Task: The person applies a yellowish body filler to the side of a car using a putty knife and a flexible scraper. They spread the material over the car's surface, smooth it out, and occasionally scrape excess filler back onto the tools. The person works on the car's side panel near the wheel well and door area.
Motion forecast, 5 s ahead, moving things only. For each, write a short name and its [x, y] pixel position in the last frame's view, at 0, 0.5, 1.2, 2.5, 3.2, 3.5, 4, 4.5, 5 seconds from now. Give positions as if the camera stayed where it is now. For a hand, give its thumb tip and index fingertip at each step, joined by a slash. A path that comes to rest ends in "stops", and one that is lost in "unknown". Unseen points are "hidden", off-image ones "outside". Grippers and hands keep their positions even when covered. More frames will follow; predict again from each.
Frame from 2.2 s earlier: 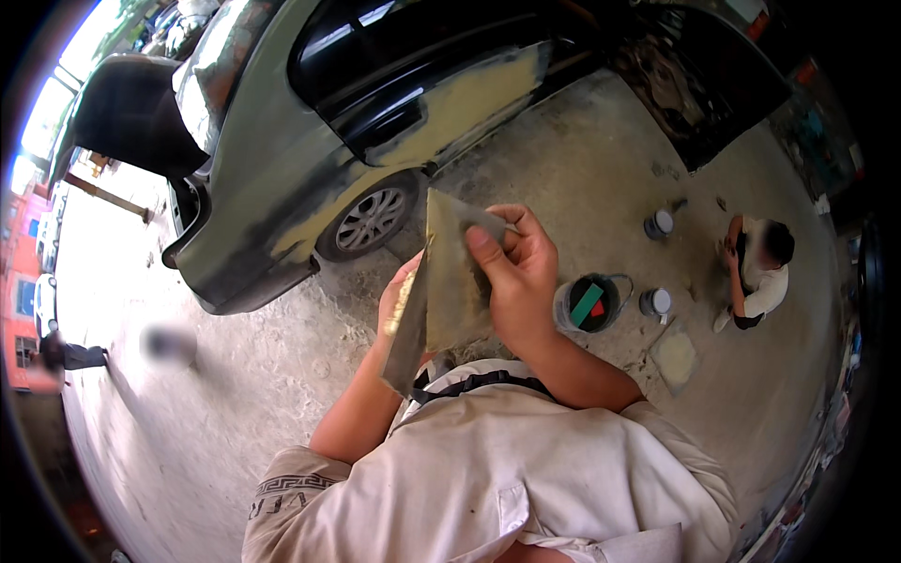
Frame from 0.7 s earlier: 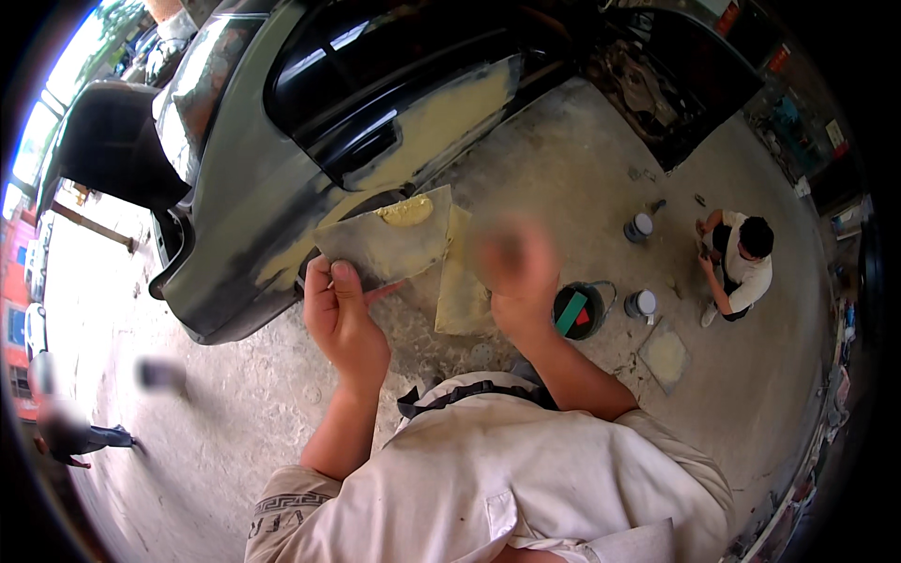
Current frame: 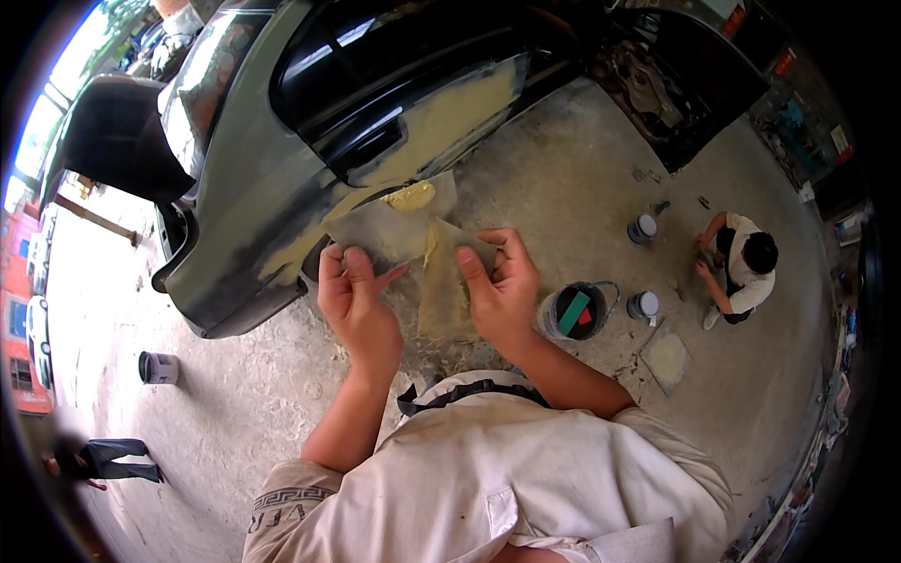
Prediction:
flat rectangular metal scraper: [390, 228] [420, 225] [386, 214] [413, 234] [424, 248] [436, 253] [459, 266] [448, 296] [488, 311]
flat rectangular metal scraper: [449, 280] [445, 291] [480, 275] [521, 258] [515, 256] [511, 255] [512, 237] [551, 200] [552, 188]
left hand: [352, 251]/[366, 244] [380, 254]/[396, 249] [319, 240]/[337, 232] [349, 269]/[358, 252] [384, 264]/[393, 262] [408, 272]/[410, 265] [452, 293]/[450, 284] [395, 269]/[407, 282] [430, 261]/[455, 260]
right hand: [465, 253]/[475, 244] [452, 263]/[461, 252] [495, 265]/[510, 251] [549, 231]/[555, 213] [543, 227]/[544, 211] [539, 224]/[541, 210] [549, 205]/[555, 190] [607, 179]/[601, 169] [611, 178]/[590, 162]

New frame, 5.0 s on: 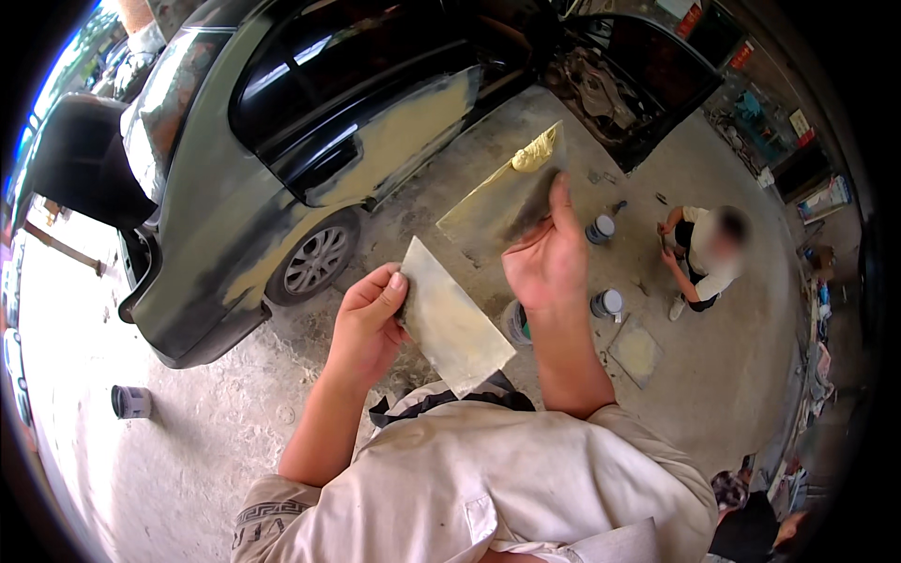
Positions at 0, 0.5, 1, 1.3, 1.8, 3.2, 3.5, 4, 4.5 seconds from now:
flat rectangular metal scraper: [450, 318] [421, 302] [411, 260] [364, 246] [367, 248] [346, 257] [307, 255] [293, 290] [294, 352]
flat rectangular metal scraper: [504, 194] [494, 237] [538, 192] [505, 278] [474, 306] [487, 253] [441, 280] [381, 347] [412, 354]
left hand: [390, 274]/[414, 271] [353, 258]/[376, 247] [342, 251]/[360, 237] [306, 248]/[319, 231] [305, 259]/[312, 242] [296, 273]/[307, 263] [272, 274]/[286, 258] [254, 295]/[266, 285] [266, 353]/[277, 352]
right hand: [562, 180]/[540, 167] [555, 215]/[537, 195] [597, 202]/[568, 179] [528, 241]/[505, 239] [481, 265]/[454, 264] [493, 229]/[469, 227] [460, 241]/[432, 245] [371, 314]/[354, 330] [409, 339]/[382, 350]

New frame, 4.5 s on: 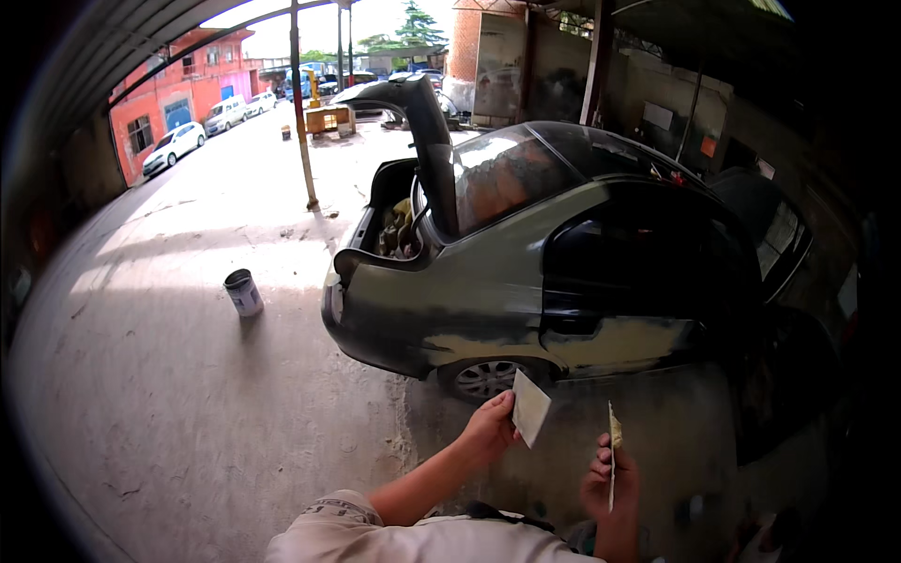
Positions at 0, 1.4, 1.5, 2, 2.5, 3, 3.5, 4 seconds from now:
flat rectangular metal scraper: [529, 407] [329, 459] [317, 486] outside outside outside outside outside
flat rectangular metal scraper: [614, 450] [304, 546] outside outside outside outside outside outside
left hand: [509, 392]/[518, 398] [341, 463]/[352, 478] [341, 486]/[338, 502] [411, 560]/outside outside outside outside outside
right hand: [617, 442]/[602, 438] [326, 544]/[321, 529] outside/[367, 552] outside outside unknown

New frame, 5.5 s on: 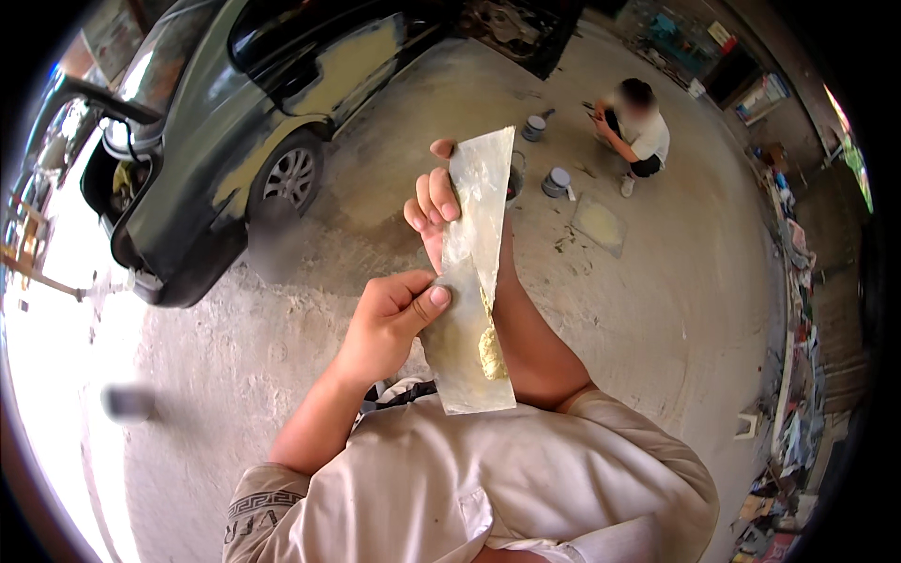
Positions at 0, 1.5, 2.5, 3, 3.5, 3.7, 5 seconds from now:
flat rectangular metal scraper: [466, 349] [136, 444] [137, 561] hidden hidden hidden hidden
flat rectangular metal scraper: [479, 208] [143, 368] [125, 541] hidden hidden hidden [105, 454]
left hand: [446, 291]/[457, 301] [118, 449]/[125, 442] [129, 562]/[131, 557] unknown
right hand: [472, 171]/[436, 151] [130, 360]/[135, 358] [120, 539]/[125, 543] unknown

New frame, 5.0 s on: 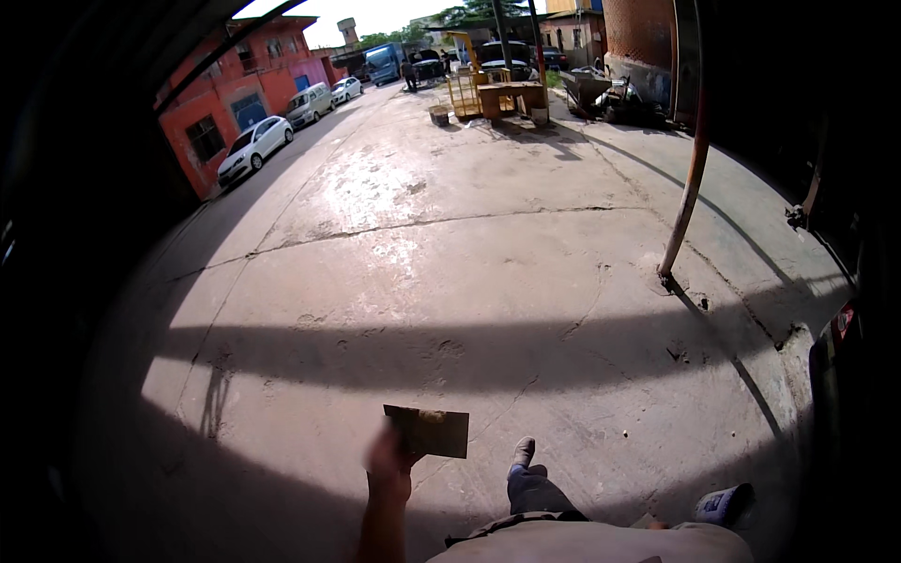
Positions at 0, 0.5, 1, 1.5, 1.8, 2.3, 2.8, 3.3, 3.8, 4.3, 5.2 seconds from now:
flat rectangular metal scraper: [427, 432] [388, 301] [378, 212] [383, 178] [386, 169] [388, 136] [392, 132] [397, 118] [405, 111] [406, 108] [414, 97]
flat rectangular metal scraper: [646, 522] [565, 325] [555, 343] [515, 265] [491, 208] [493, 235] [477, 173] [472, 168] [478, 171] [461, 126] [458, 115]
left hand: [390, 430]/[402, 421] [364, 303]/[371, 299] [360, 213]/[365, 211] [370, 177]/[374, 176] [375, 170]/[378, 169] [379, 136]/[382, 136] [384, 132]/[386, 132] [390, 118]/[393, 118] [399, 112]/[401, 112] [401, 109]/[403, 109] [411, 98]/[412, 98]
right hand: [658, 517]/[656, 519] [569, 309]/[570, 313] [562, 333]/[564, 337] [519, 255]/[521, 259] [495, 197]/[498, 200] [501, 228]/[502, 231] [480, 167]/[482, 170] [475, 162]/[476, 165] [481, 167]/[483, 171] [463, 122]/[463, 124] [458, 113]/[461, 114]

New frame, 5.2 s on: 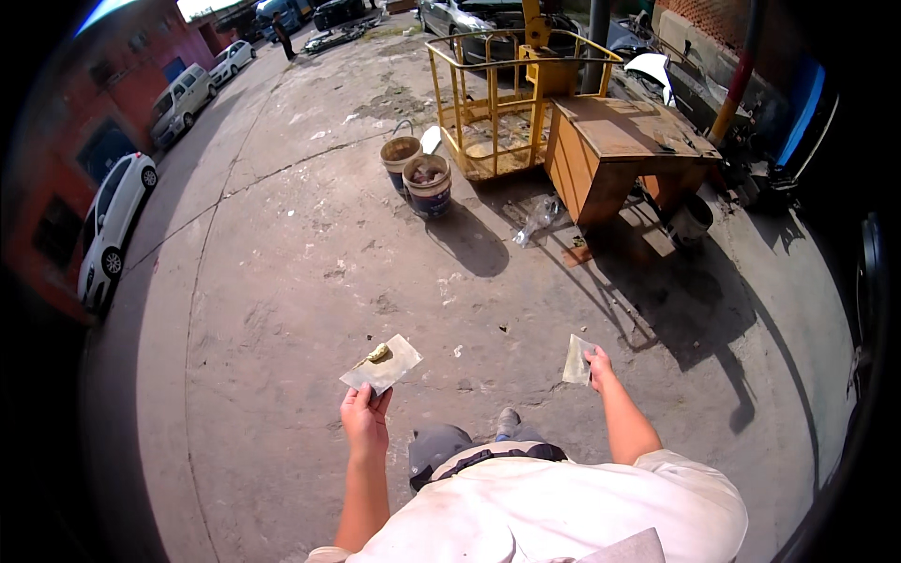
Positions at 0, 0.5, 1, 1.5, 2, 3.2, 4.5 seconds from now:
flat rectangular metal scraper: [381, 366] [365, 235] [384, 146] [398, 117] [392, 120] [369, 141] [616, 325]
flat rectangular metal scraper: [579, 360] [481, 257] [379, 135] [393, 111] [411, 126] [441, 137] [632, 385]
left hand: [364, 384]/[369, 375] [353, 244]/[356, 243] [381, 153]/[382, 155] [395, 123]/[395, 124] [388, 122]/[388, 125] [351, 139]/[354, 141] [641, 299]/[638, 304]
right hand: [584, 352]/[585, 343] [486, 251]/[490, 241] [391, 145]/[386, 133] [403, 116]/[397, 107] [419, 129]/[414, 125] [444, 131]/[444, 130] [660, 371]/[655, 352]

